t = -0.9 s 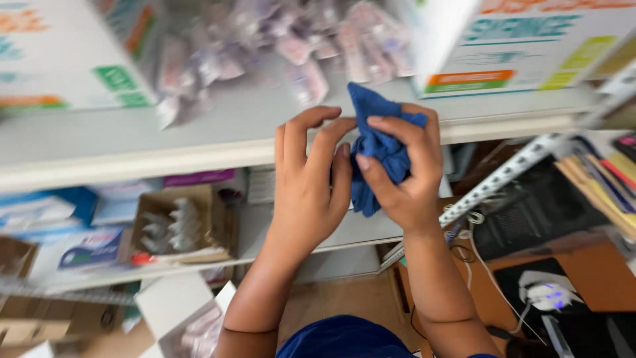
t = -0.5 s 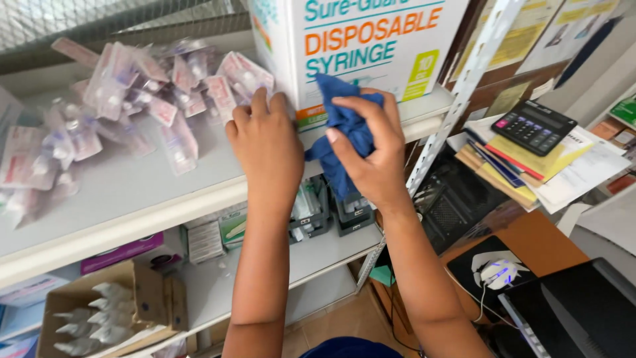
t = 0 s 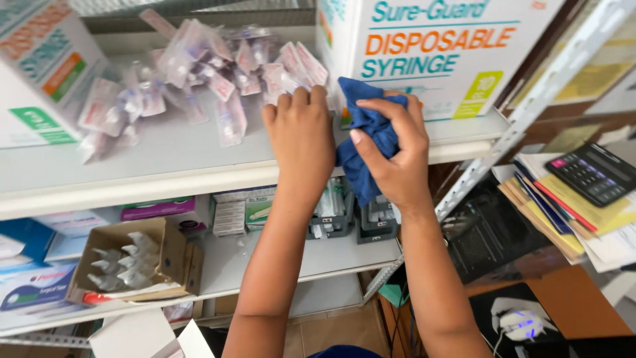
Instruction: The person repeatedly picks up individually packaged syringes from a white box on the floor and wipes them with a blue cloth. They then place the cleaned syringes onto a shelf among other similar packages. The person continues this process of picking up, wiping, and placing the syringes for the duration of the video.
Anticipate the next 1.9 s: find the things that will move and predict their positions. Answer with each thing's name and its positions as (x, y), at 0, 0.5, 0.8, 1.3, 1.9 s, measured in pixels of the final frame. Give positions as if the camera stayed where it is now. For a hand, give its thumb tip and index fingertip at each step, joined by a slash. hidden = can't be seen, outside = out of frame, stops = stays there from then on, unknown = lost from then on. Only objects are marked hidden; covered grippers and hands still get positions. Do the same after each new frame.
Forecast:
blue cloth: (368, 137) (355, 130) (359, 130) (419, 139) (514, 160)
packaged syringe: hidden hidden hidden (367, 123) (462, 190)
left hand: (322, 107)/(320, 104) (318, 93)/(318, 87) (311, 92)/(317, 95) (335, 143)/(331, 139) (425, 218)/(441, 196)
right hand: (351, 130)/(359, 103) (341, 120)/(349, 95) (345, 118)/(353, 92) (409, 150)/(438, 114) (524, 159)/(525, 137)

